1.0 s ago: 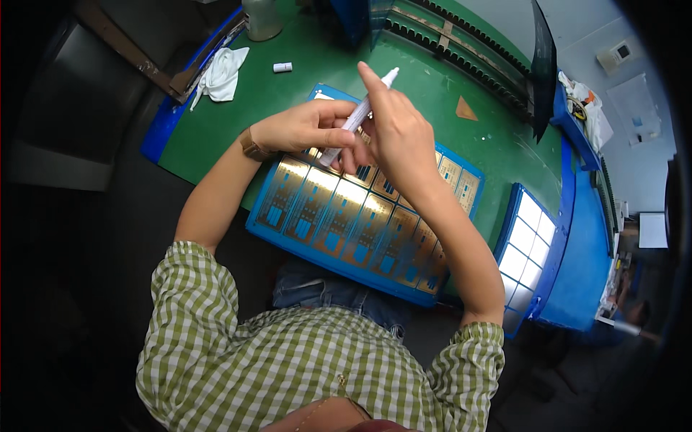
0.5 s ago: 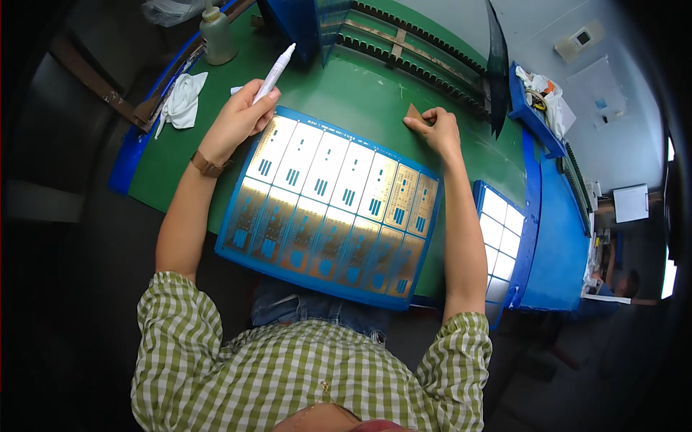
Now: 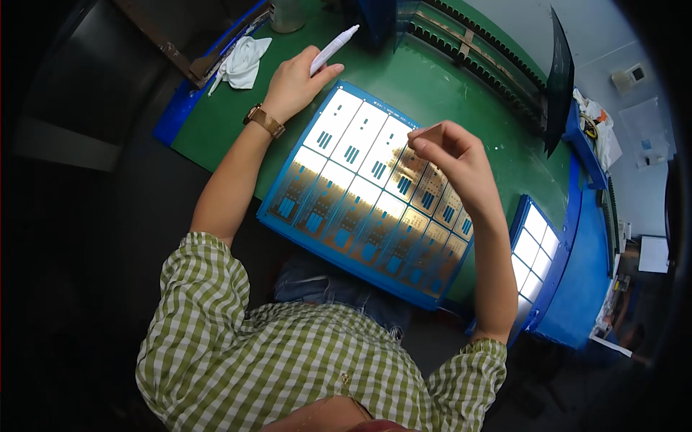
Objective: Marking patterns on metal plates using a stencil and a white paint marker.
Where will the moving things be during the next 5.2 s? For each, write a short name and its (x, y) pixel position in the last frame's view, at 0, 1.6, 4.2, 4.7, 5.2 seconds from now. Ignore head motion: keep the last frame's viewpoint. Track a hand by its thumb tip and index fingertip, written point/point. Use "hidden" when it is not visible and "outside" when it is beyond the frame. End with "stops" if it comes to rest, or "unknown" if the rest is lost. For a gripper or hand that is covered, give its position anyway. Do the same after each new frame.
white paint marker: (332, 50) hidden hidden (348, 69) (348, 47)
small brown triangular scraper: (428, 136) (377, 190) (378, 189) (376, 182) (410, 160)
right hand: (424, 138)/(425, 138) (371, 188)/(379, 178) (371, 186)/(379, 176) (378, 177)/(370, 171) (469, 112)/(470, 108)

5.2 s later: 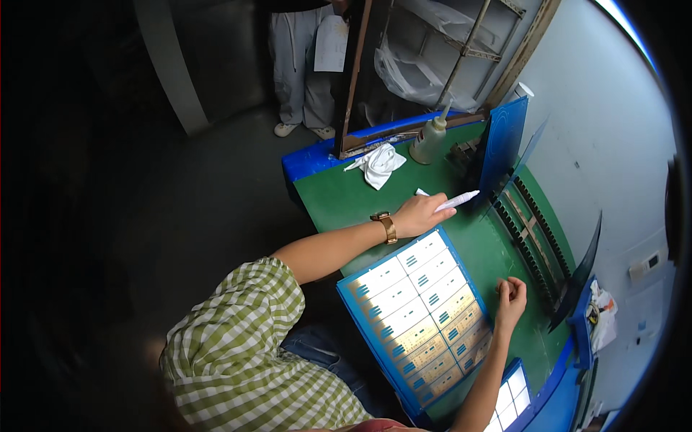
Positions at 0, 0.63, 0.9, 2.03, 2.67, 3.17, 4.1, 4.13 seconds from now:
white paint marker: (455, 201) (466, 277) (512, 341) (496, 357) (505, 362) (513, 371) (534, 421) (534, 419)
small brown triangular scraper: (454, 301) (483, 295) (493, 292) (493, 292) (493, 292) hidden hidden hidden
blue panel with gold metal patterns: (422, 311) (422, 311) (422, 311) (422, 314) (426, 310) (453, 311) (536, 310) (530, 312)
left hand: (453, 212)/(438, 210) (455, 251)/(443, 268) (447, 226)/(431, 223) (447, 222)/(430, 226) (452, 223)/(457, 241) (442, 199)/(455, 220) (440, 190)/(446, 252) (438, 191)/(446, 249)
right hand: (507, 282)/(508, 279) (472, 277)/(481, 271) (511, 326)/(515, 324) (495, 348)/(506, 337) (505, 349)/(515, 341) (509, 360)/(522, 353) (547, 396)/(549, 387) (546, 394)/(547, 385)

